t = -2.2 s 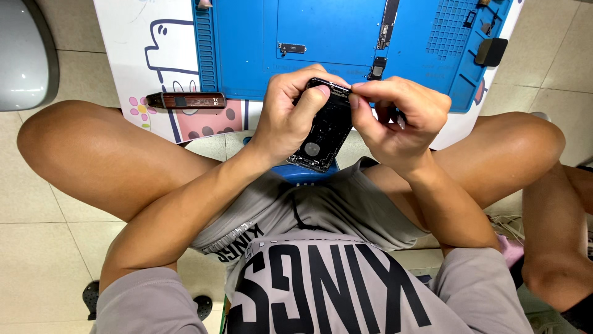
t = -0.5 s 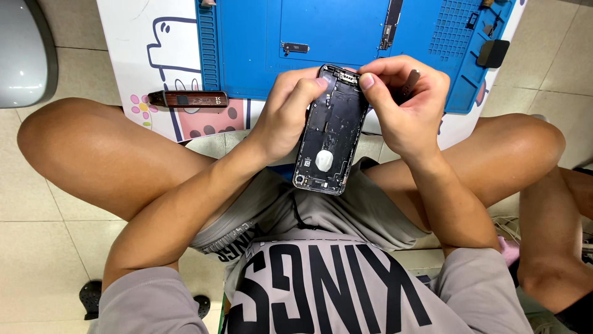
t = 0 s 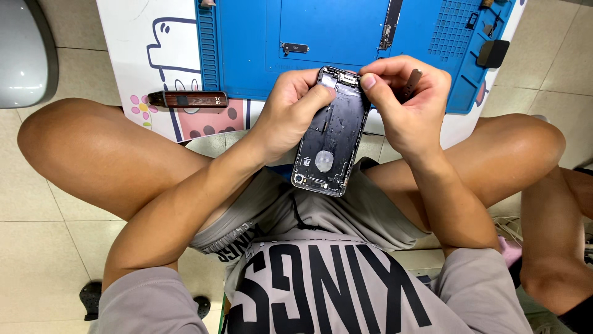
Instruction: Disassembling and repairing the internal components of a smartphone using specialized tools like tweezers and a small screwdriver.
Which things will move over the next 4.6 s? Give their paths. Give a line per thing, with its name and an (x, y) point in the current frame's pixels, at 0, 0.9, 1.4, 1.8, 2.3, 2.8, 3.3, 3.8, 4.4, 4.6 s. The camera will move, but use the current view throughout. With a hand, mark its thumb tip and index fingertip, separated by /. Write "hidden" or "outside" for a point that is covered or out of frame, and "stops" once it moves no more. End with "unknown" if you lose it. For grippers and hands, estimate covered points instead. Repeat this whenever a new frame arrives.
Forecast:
black open smartphone housing: (331, 132) (322, 113) (308, 75) (309, 67) (320, 75) (319, 75) (323, 90) (322, 107) stops
metal tweezers: (410, 85) (535, 14) outside outside (470, 3) stops
silver precision screwdriver: hidden hidden hidden outside outside outside outside (415, 79) (402, 86) (400, 86)
left hand: (336, 88)/(331, 107) (337, 61)/(349, 52) (319, 45)/(318, 12) (318, 34)/outside (316, 40)/(319, 9) (322, 43)/(324, 10) (332, 63)/(340, 23) (337, 61)/(359, 43) (339, 67)/(361, 51) (339, 67)/(361, 53)
right hand: (367, 74)/(365, 75) outside outside outside outside outside outside (405, 76)/(411, 66) (390, 83)/(395, 75) (388, 83)/(393, 75)

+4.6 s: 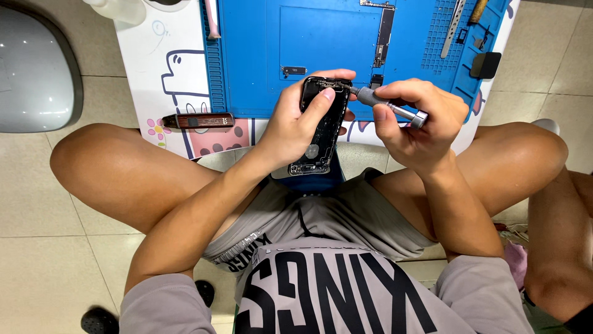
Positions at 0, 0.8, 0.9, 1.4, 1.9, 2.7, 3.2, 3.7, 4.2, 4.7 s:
silver precision screwdriver: (385, 105) (384, 108) (384, 108) (379, 105) (367, 103) (375, 108) (376, 112) (387, 102) (397, 108) (382, 101)
left hand: (331, 88)/(352, 74) (330, 87)/(352, 73) (330, 87)/(351, 73) (323, 90)/(343, 74) (320, 84)/(338, 67) (329, 90)/(346, 75) (330, 89)/(346, 75) (333, 87)/(344, 69) (332, 97)/(332, 79) (336, 124)/(331, 121)
right hand: (376, 102)/(381, 94) (375, 103)/(381, 97) (374, 103)/(380, 97) (377, 93)/(376, 109) (357, 102)/(366, 97) (360, 105)/(374, 105) (353, 106)/(372, 100) (370, 94)/(382, 100) (376, 100)/(385, 99) (348, 103)/(348, 89)

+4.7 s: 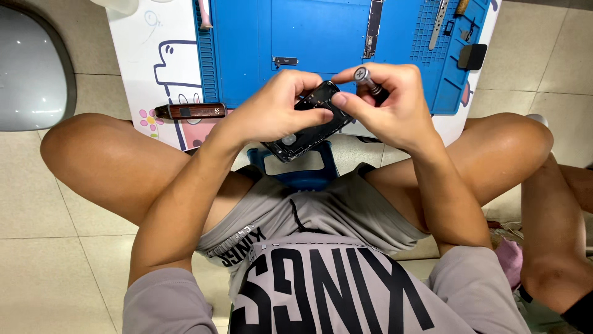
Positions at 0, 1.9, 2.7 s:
black open smartphone housing: (309, 122) (278, 22) (278, 20)
silver precision screwdriver: (371, 85) (385, 62) (380, 63)
left hand: (328, 111)/(323, 109) outside/(253, 6) outside/(238, 22)
right hand: (339, 89)/(338, 75) (392, 50)/(375, 53) (387, 52)/(371, 53)

